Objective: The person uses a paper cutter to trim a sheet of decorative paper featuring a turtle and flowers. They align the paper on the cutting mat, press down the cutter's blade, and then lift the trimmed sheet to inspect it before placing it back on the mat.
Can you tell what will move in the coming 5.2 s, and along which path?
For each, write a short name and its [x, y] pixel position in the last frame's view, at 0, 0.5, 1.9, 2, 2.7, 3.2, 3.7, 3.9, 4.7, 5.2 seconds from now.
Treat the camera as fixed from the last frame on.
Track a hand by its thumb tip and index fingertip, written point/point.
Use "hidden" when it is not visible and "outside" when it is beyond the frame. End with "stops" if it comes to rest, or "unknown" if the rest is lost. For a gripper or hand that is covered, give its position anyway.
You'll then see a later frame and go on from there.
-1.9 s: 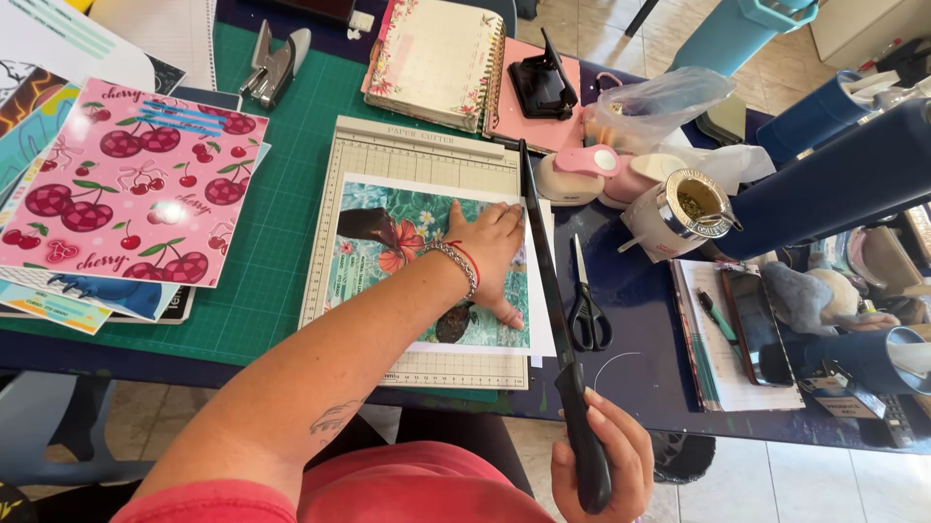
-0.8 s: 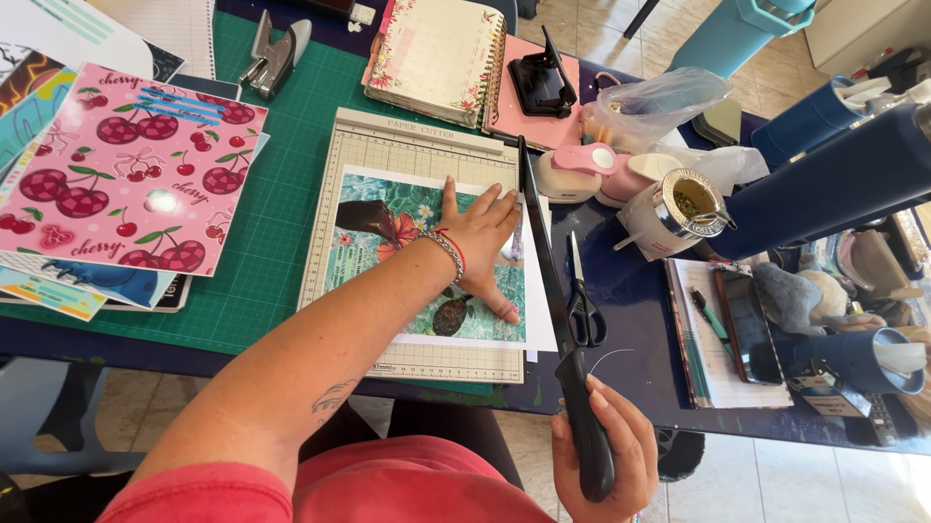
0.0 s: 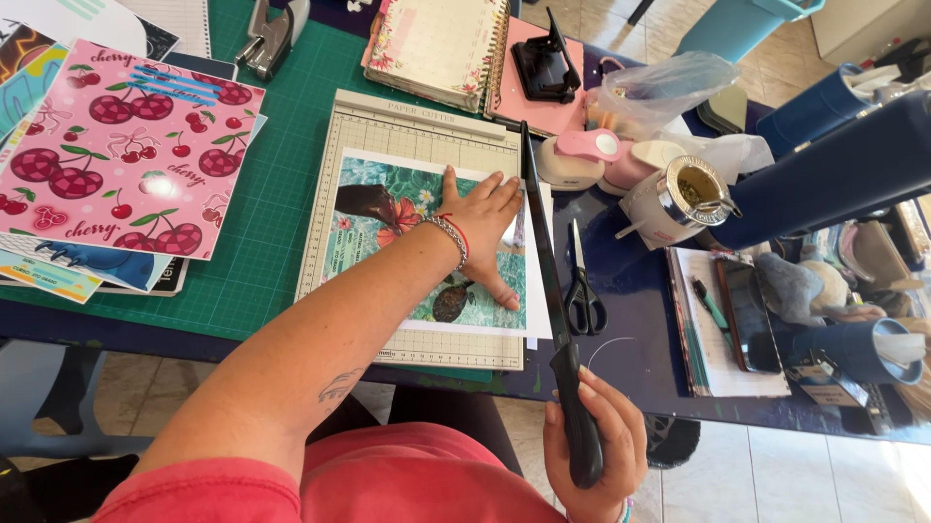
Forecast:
turtle and flower printed sheet: [429, 243] [428, 244] [431, 248] [431, 250] [426, 249] [423, 249] [423, 250] [424, 251] [426, 255] [396, 284]
black paper cutter blade arm: [559, 317] [549, 321] [551, 327] [552, 327] [547, 324] [547, 322] [546, 318] [532, 313] [580, 327] [578, 315]
left hand: [519, 313]/[521, 195] [513, 317]/[519, 195] [516, 309]/[513, 200] [514, 311]/[511, 202] [506, 317]/[514, 197] [507, 317]/[519, 196] [508, 319]/[518, 197] [509, 320]/[520, 198] [498, 279]/[503, 190] [387, 261]/[322, 176]
right hand: [553, 407]/[584, 392] [553, 437]/[565, 423] [557, 439]/[570, 425] [557, 439]/[570, 425] [552, 443]/[565, 419] [555, 445]/[568, 399] [547, 432]/[568, 385] [530, 439]/[546, 400] [581, 446]/[625, 415] [590, 423]/[635, 396]

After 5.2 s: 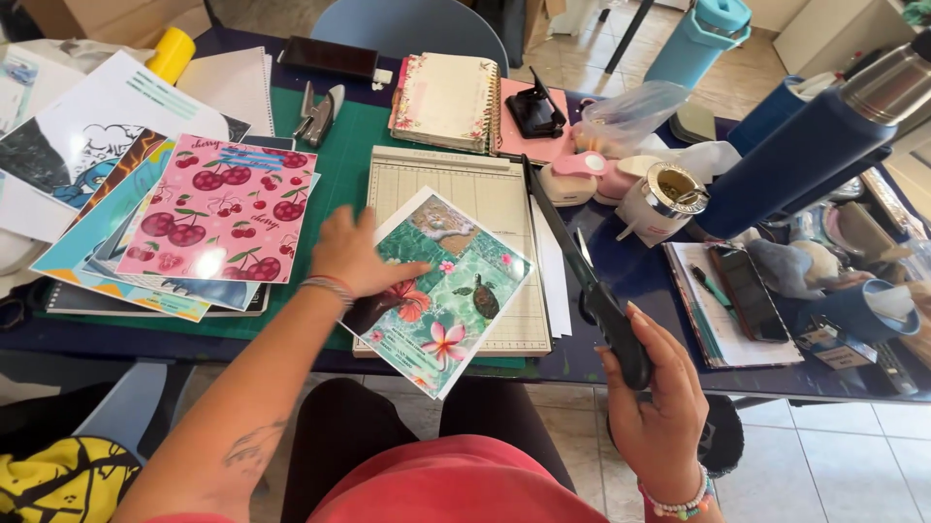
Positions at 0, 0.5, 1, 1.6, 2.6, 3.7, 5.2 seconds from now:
turtle and flower printed sheet: [436, 291] [378, 305] [370, 269] [327, 249] [416, 292] [406, 304] [430, 313]
white Bad Bunny printed sheet: hidden [458, 342] [455, 311] [415, 300] [487, 323] hidden [346, 342]
left hand: [428, 269]/[370, 211] [353, 270]/[308, 271] [322, 253]/[320, 266] [267, 233]/[278, 219] [377, 275]/[357, 230] [344, 324]/[333, 296] [343, 353]/[341, 305]
right hand: [608, 356]/[637, 323] [607, 351]/[632, 322] [604, 352]/[633, 319] [605, 351]/[629, 321] [518, 384]/[528, 387] [480, 382]/[476, 376] [511, 373]/[510, 369]

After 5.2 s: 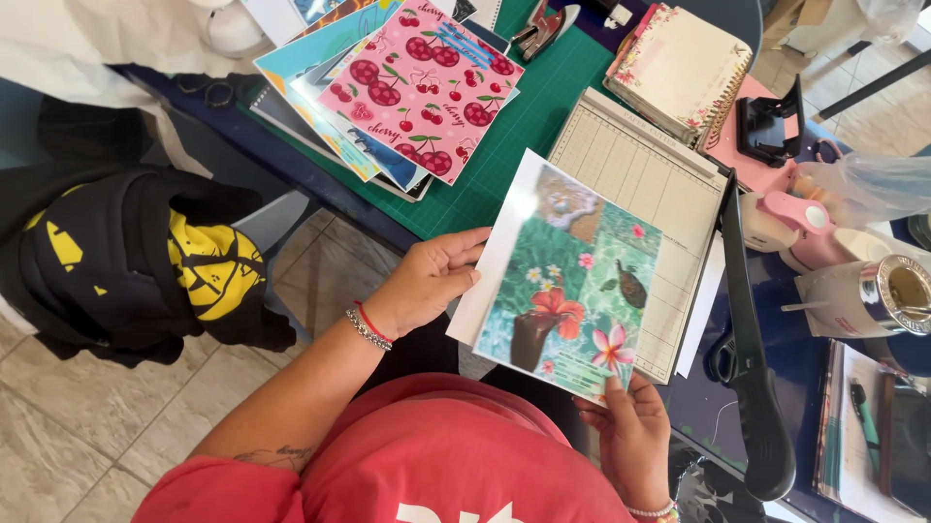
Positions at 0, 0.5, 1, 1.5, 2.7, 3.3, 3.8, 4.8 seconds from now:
turtle and flower printed sheet: [570, 282] [579, 284] [570, 284] [577, 280] [649, 228] [639, 216] [624, 219] [593, 227]
white Bad Bunny printed sheet: [487, 269] [507, 259] [495, 249] [504, 244] [534, 170] [530, 164] [518, 163] [509, 171]
left hand: [477, 277]/[497, 231] [478, 277]/[499, 232] [489, 279]/[493, 235] [502, 305]/[498, 240] [519, 238]/[504, 231] [526, 229]/[498, 240] [519, 230]/[483, 240] [503, 228]/[505, 213]
right hand: [613, 379]/[609, 374] [608, 384]/[615, 371] [594, 386]/[604, 368] [614, 381]/[605, 364] [649, 316]/[660, 309] [657, 289]/[679, 286] [641, 299]/[653, 287] [659, 306]/[656, 293]

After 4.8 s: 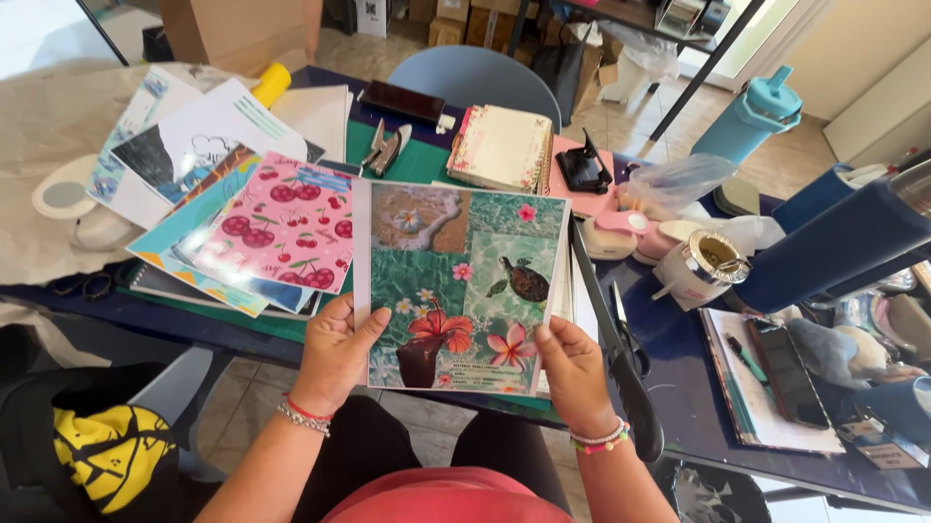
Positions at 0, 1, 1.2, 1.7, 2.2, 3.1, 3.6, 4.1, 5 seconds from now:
turtle and flower printed sheet: [461, 288] [445, 331] [451, 323] [441, 330] [447, 330] [454, 317] [452, 318] [464, 316] [467, 316]
white Bad Bunny printed sheet: [361, 269] [532, 331] [540, 327] [528, 332] [536, 330] [349, 297] [350, 305] hidden hidden
left hand: [386, 314]/[384, 302] [386, 334]/[388, 328] [376, 334]/[376, 329] [384, 338]/[389, 333] [378, 339]/[380, 334] [377, 349]/[372, 355] [378, 351]/[375, 357] [389, 345]/[364, 370] [398, 318]/[398, 316]
right hand: [539, 333]/[535, 322] [544, 364]/[524, 361] [553, 360]/[533, 351] [545, 367]/[524, 356] [543, 365]/[555, 342] [544, 367]/[553, 351] [540, 359]/[551, 345] [545, 352]/[555, 343] [534, 343]/[543, 331]

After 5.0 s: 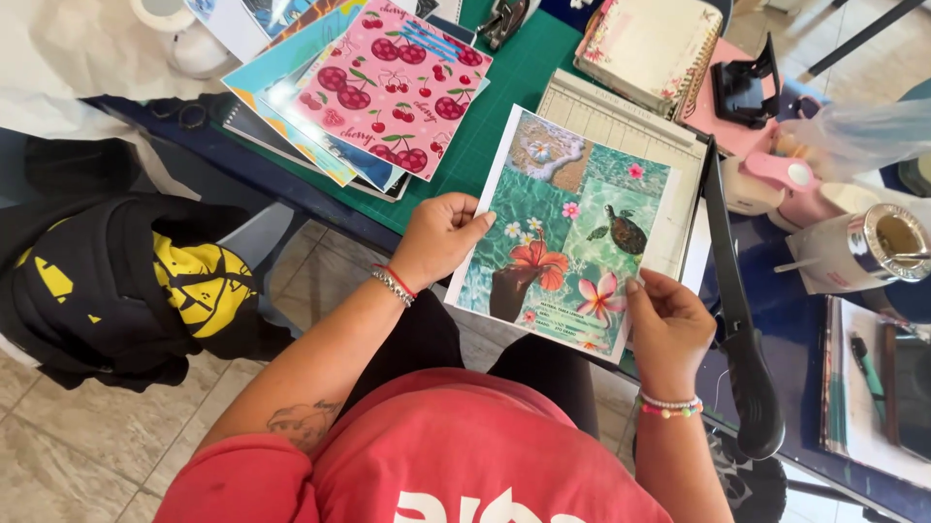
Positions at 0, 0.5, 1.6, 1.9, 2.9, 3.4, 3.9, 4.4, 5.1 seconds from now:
turtle and flower printed sheet: [561, 237] [556, 243] [574, 245] [573, 245] [579, 239] stops
left hand: [486, 220]/[486, 218] [481, 332]/[502, 248] [527, 309]/[517, 255] [604, 320]/[635, 226] [612, 297]/[631, 231] [646, 273]/[659, 199] stops
right hand: [628, 285]/[642, 274] [627, 283]/[636, 268] [634, 289]/[651, 266] [636, 287]/[654, 266] [607, 351]/[624, 314] [610, 352]/[627, 317] [611, 354]/[635, 316] stops

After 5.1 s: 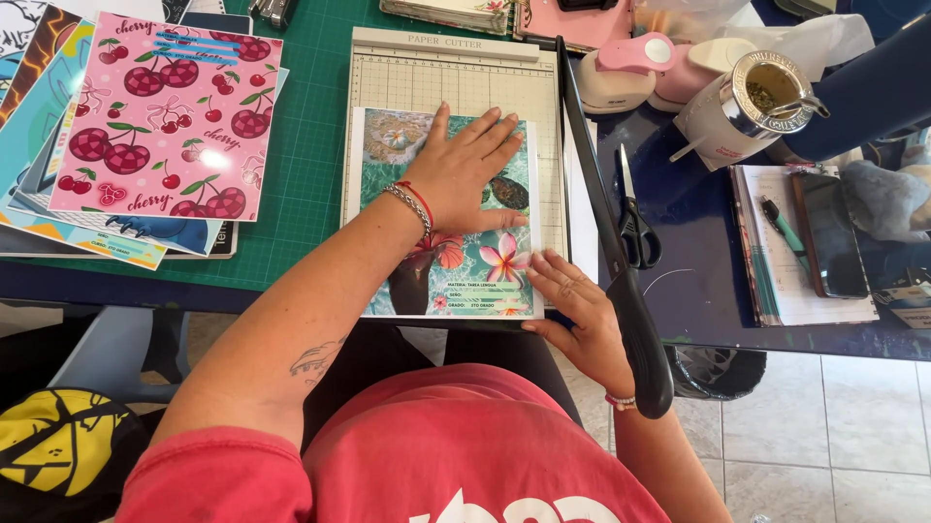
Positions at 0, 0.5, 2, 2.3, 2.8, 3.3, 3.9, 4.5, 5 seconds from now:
turtle and flower printed sheet: [445, 215] [446, 214] [444, 219] [463, 211] [465, 213] [470, 205] [477, 199] stops
black paper cutter blade arm: [611, 235] [611, 235] [611, 235] [611, 235] [611, 235] [611, 235] [594, 249] [585, 250] [591, 244]
left hand: [528, 224]/[520, 139] [526, 223]/[523, 135] [522, 231]/[522, 137] [541, 226]/[544, 137] [542, 225]/[545, 137] [550, 214]/[549, 127] [558, 209]/[554, 122] stops
right hand: [516, 324]/[524, 271] [525, 324]/[523, 284] [522, 322]/[516, 293] [539, 316]/[534, 282] [541, 317]/[536, 285] [550, 309]/[545, 274] [577, 336]/[654, 293] [592, 328]/[624, 315] [612, 310]/[626, 280]

